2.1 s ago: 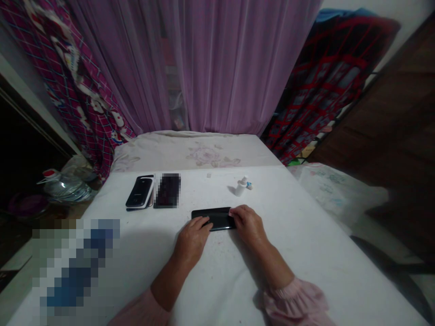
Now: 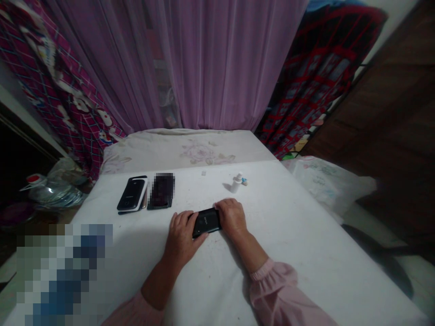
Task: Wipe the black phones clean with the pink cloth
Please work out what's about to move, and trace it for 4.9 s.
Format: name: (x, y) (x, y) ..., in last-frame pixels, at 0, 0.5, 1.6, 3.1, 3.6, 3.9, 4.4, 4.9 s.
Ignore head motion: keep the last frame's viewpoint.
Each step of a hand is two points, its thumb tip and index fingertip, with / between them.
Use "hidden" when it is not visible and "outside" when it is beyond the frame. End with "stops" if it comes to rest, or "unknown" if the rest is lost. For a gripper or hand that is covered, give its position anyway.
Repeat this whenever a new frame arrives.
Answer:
small pink cloth: (216, 207) (222, 204) (218, 205) (223, 205) (231, 209) (224, 211) (236, 209) (234, 215)
right hand: (219, 208)/(214, 209) (226, 206)/(221, 207) (220, 207)/(216, 208) (227, 207)/(222, 206) (231, 213)/(224, 213) (220, 217)/(214, 218) (231, 216)/(224, 216) (228, 224)/(225, 227)

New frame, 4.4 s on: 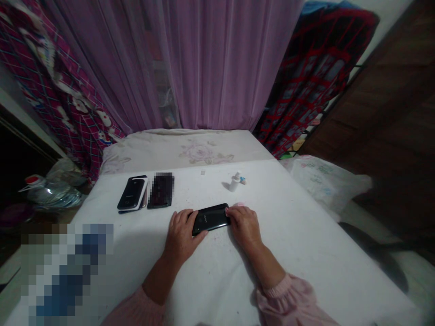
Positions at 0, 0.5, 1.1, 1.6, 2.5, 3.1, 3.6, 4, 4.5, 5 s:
small pink cloth: (235, 207) (233, 213) (225, 214) (239, 214) (226, 209) (216, 217) (215, 216) (231, 208) (217, 208) (211, 207)
right hand: (230, 214)/(223, 214) (227, 221)/(224, 225) (215, 225)/(214, 229) (241, 217)/(236, 216) (228, 211)/(224, 212) (217, 218)/(214, 221) (217, 216)/(213, 219) (231, 210)/(227, 211) (219, 211)/(215, 212) (215, 209)/(211, 210)

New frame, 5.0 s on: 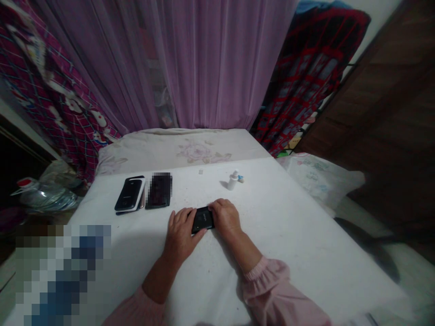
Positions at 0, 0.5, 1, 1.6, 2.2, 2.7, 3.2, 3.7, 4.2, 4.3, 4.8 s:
small pink cloth: (210, 206) (223, 201) (214, 202) (210, 204) (226, 217) (228, 210) (229, 211) (215, 211) (231, 211) (225, 213) (229, 210)
left hand: (201, 226)/(197, 210) (202, 226)/(197, 210) (201, 226)/(197, 210) (201, 226)/(197, 210) (193, 214)/(191, 207) (209, 232)/(197, 208) (201, 224)/(201, 205) stops
right hand: (213, 208)/(209, 209) (225, 202)/(221, 203) (217, 203)/(213, 205) (213, 205)/(210, 206) (229, 217)/(222, 218) (230, 210)/(225, 210) (232, 213)/(226, 213) (207, 222)/(204, 226) (230, 214)/(227, 218) (223, 216)/(220, 220) (231, 213)/(225, 213)

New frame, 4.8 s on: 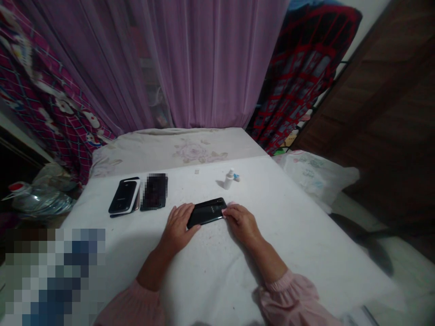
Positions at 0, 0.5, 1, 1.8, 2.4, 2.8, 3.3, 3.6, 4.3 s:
small pink cloth: (226, 210) (218, 198) (225, 211) (211, 211) (219, 210) (227, 210) (232, 213) (225, 206) (208, 205)
left hand: (196, 223)/(194, 207) (197, 223)/(195, 207) (194, 225)/(196, 206) (196, 225)/(196, 206) (197, 224)/(196, 205) (198, 224)/(197, 206) (203, 227)/(198, 205) (209, 222)/(204, 204) (209, 222)/(204, 205)
right hand: (227, 212)/(222, 213) (221, 200)/(215, 201) (227, 212)/(221, 214) (203, 221)/(198, 222) (213, 221)/(209, 224) (222, 220)/(217, 221) (233, 215)/(227, 213) (226, 208)/(220, 208) (209, 203)/(205, 204)

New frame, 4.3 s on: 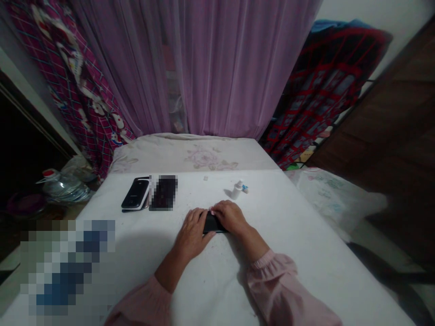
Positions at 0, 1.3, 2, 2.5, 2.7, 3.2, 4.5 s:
small pink cloth: (213, 212) (233, 219) (231, 216) (226, 207) (228, 208) (211, 213) (219, 217)
right hand: (214, 210)/(210, 211) (233, 221)/(229, 219) (232, 216)/(228, 217) (228, 208)/(225, 207) (230, 210)/(224, 209) (214, 213)/(210, 216) (221, 219)/(216, 222)

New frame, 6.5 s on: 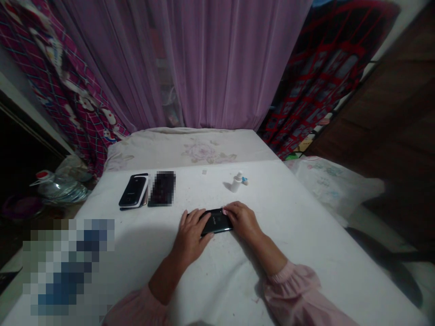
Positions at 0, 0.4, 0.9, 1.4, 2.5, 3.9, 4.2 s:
black phone: (213, 221) (213, 221) (211, 223) (213, 223) (211, 221) (201, 223) (201, 223)
small pink cloth: (225, 210) (229, 211) (213, 206) (220, 204) (227, 206) (200, 211) (198, 212)
left hand: (210, 232)/(212, 215) (209, 231)/(211, 215) (208, 232)/(209, 214) (209, 232)/(210, 214) (208, 230)/(208, 213) (198, 227)/(190, 206) (199, 227)/(190, 205)
right hand: (226, 211)/(221, 211) (228, 211)/(225, 211) (216, 208)/(213, 209) (223, 205)/(219, 206) (228, 207)/(226, 208) (203, 211)/(197, 215) (202, 212)/(198, 214)

